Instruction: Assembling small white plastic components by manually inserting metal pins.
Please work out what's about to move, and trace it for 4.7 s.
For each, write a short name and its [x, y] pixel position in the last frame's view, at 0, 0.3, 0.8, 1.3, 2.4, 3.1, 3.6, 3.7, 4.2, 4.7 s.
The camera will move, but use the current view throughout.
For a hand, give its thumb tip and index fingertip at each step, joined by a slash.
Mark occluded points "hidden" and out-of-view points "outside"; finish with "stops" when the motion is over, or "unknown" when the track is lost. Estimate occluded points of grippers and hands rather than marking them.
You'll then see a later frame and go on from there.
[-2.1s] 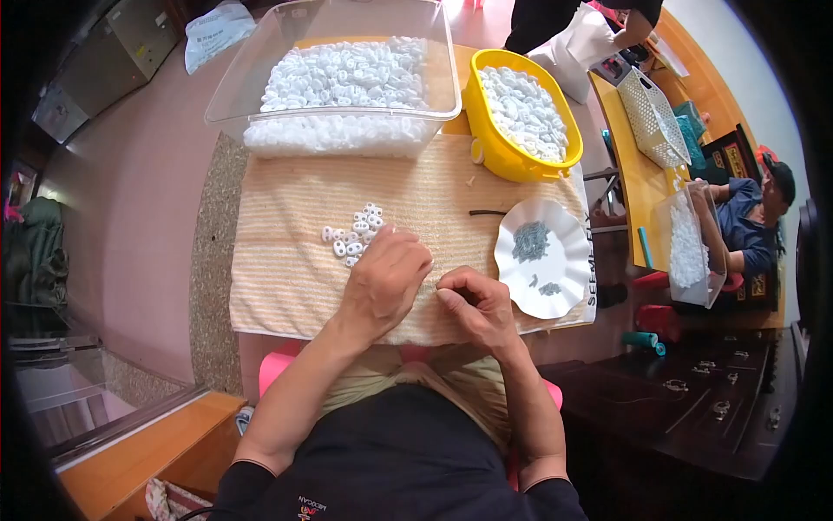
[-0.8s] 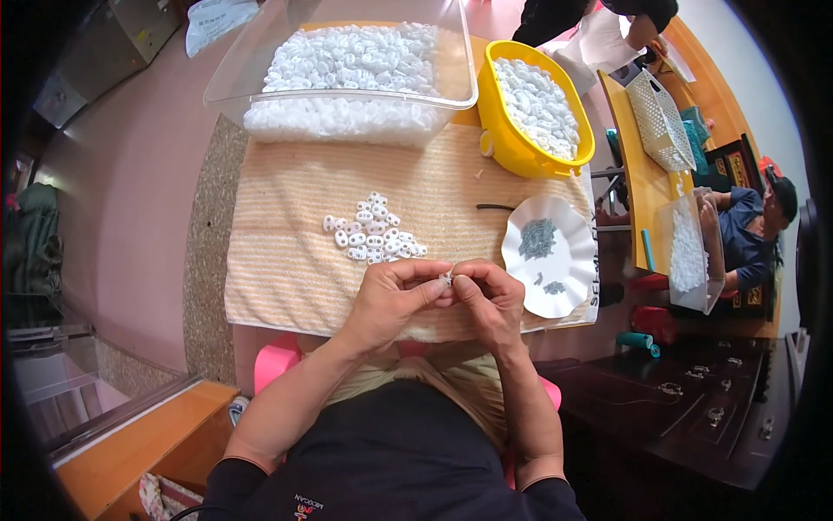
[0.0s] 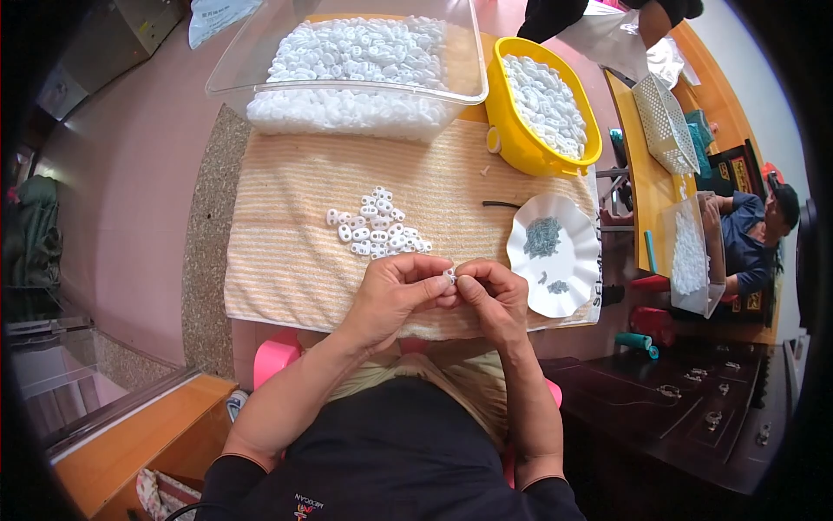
right hand: [463, 280]/[458, 277] [464, 278]/[459, 276] [463, 281]/[459, 278] [462, 279]/[459, 279] [464, 277]/[460, 270] [463, 279]/[462, 273] [490, 240]/[486, 237] [479, 226]/[476, 221] [409, 242]/[405, 226] [421, 240]/[417, 229]

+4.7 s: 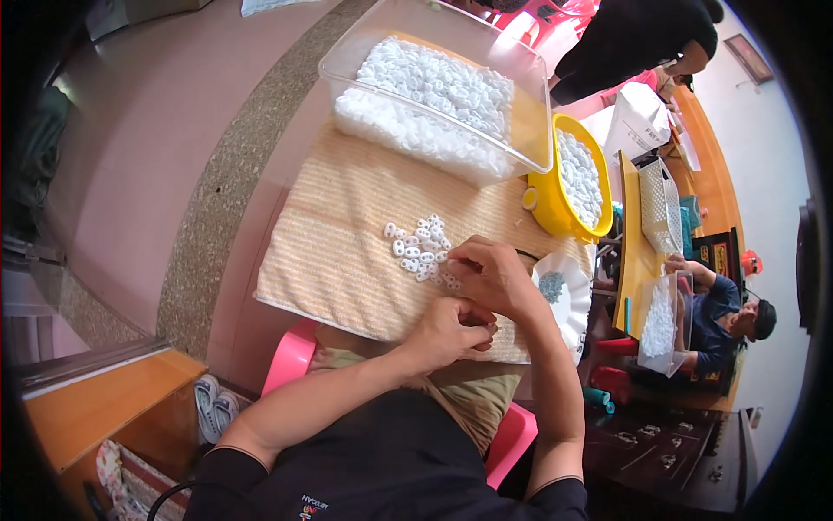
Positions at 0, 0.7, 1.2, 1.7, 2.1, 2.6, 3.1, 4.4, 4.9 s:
small white plastic insert: hidden [482, 311] [474, 298] [472, 293] [471, 294] [473, 296] [473, 296] [476, 300] [480, 302]
white oval two-hole plastic shell: hidden [503, 269] [501, 281] [490, 290] [485, 293] [482, 296] [479, 297] [479, 302] [487, 303]
left hand: [493, 330]/[494, 324] [481, 313]/[483, 308] [473, 300]/[473, 293] [469, 295]/[470, 288] [469, 296]/[469, 289] [472, 297]/[471, 290] [472, 298]/[473, 291] [472, 301]/[473, 296] [479, 301]/[479, 298]
right hand: [460, 268]/[457, 258] [503, 278]/[505, 257] [501, 288]/[502, 270] [489, 298]/[490, 278] [485, 300]/[485, 281] [483, 304]/[481, 284] [482, 305]/[479, 285] stops

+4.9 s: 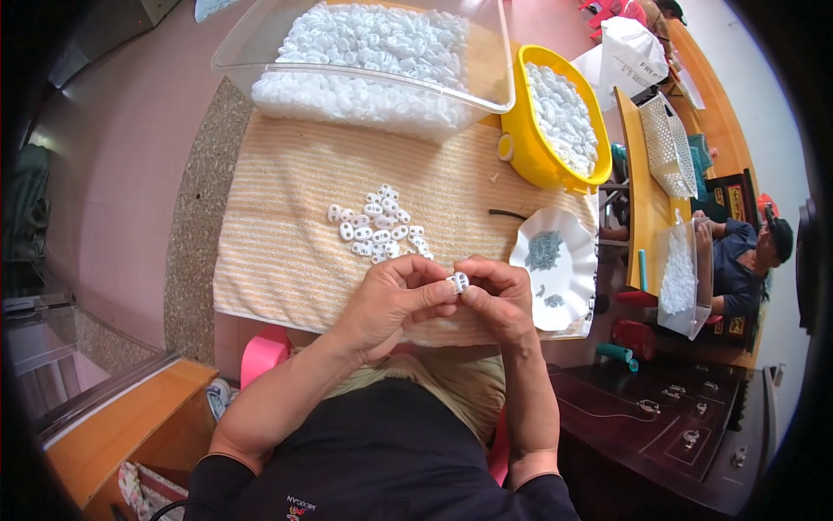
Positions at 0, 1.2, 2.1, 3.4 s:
left hand: [447, 283]/[449, 278] [451, 285]/[451, 288] [482, 334]/[475, 334] [457, 286]/[463, 278]
right hand: [457, 290]/[454, 266] [463, 288]/[460, 283] [431, 240]/[432, 223] [462, 287]/[463, 281]

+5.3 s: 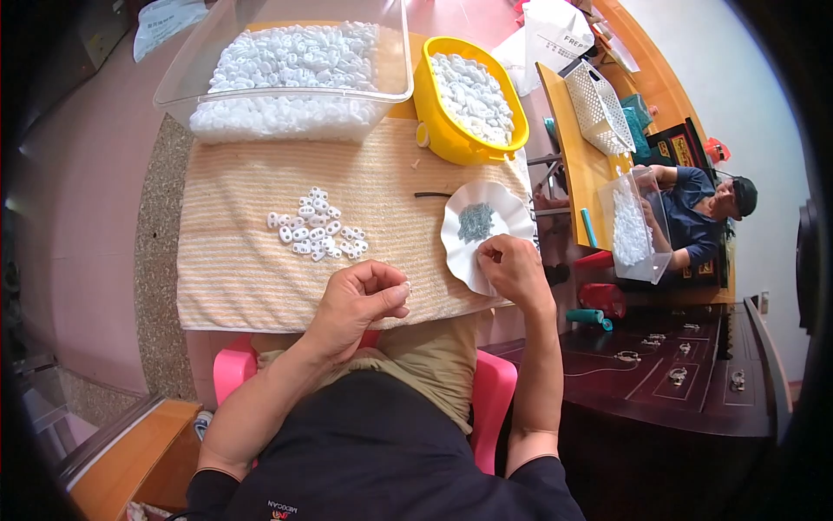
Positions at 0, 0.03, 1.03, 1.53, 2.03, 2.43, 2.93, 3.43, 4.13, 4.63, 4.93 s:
right hand: [486, 255]/[486, 251] [486, 255]/[486, 251] [483, 252]/[483, 251] [413, 275]/[411, 270] [409, 277]/[408, 274] stops

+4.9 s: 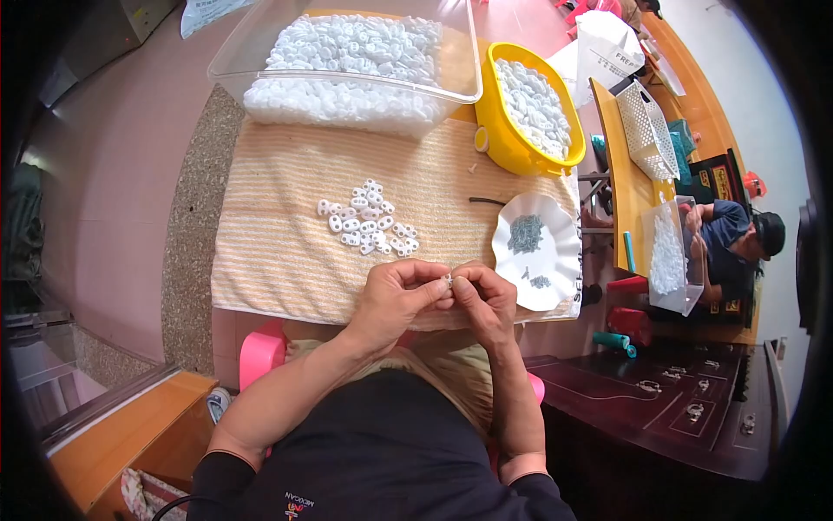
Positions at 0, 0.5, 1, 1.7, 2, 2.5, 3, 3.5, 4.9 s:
small white plastic insert: [448, 279] [448, 280] [449, 283] [445, 273] [454, 275] [455, 274] [449, 273] [448, 270] [430, 259]
left hand: [446, 282]/[451, 273] [444, 282]/[450, 271] [446, 285]/[451, 276] [440, 277]/[445, 264] [443, 282]/[449, 268] [444, 282]/[451, 268] [442, 277]/[450, 266] [439, 274]/[448, 263] [422, 264]/[428, 252]
right hand: [457, 279]/[452, 281] [460, 276]/[455, 274] [459, 278]/[456, 276] [481, 236]/[475, 237] [420, 212]/[417, 204] [386, 210]/[392, 198] [440, 209]/[432, 200] [438, 210]/[431, 202] [461, 259]/[458, 241]

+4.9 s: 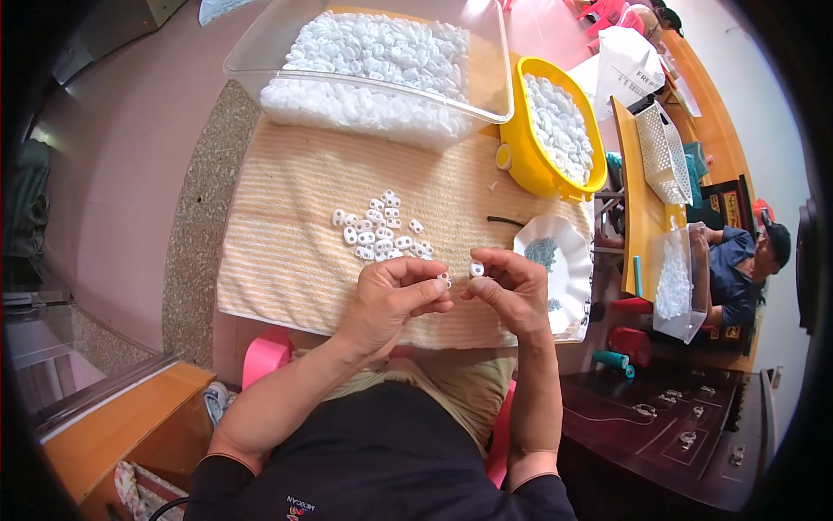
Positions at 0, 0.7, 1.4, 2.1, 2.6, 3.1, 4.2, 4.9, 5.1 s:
white oval two-hole plastic shell: [476, 270] [466, 270] [461, 273] [461, 278] stops
right hand: [475, 279]/[473, 260] [469, 276]/[466, 260] [462, 284]/[459, 261] [461, 288]/[458, 264] stops

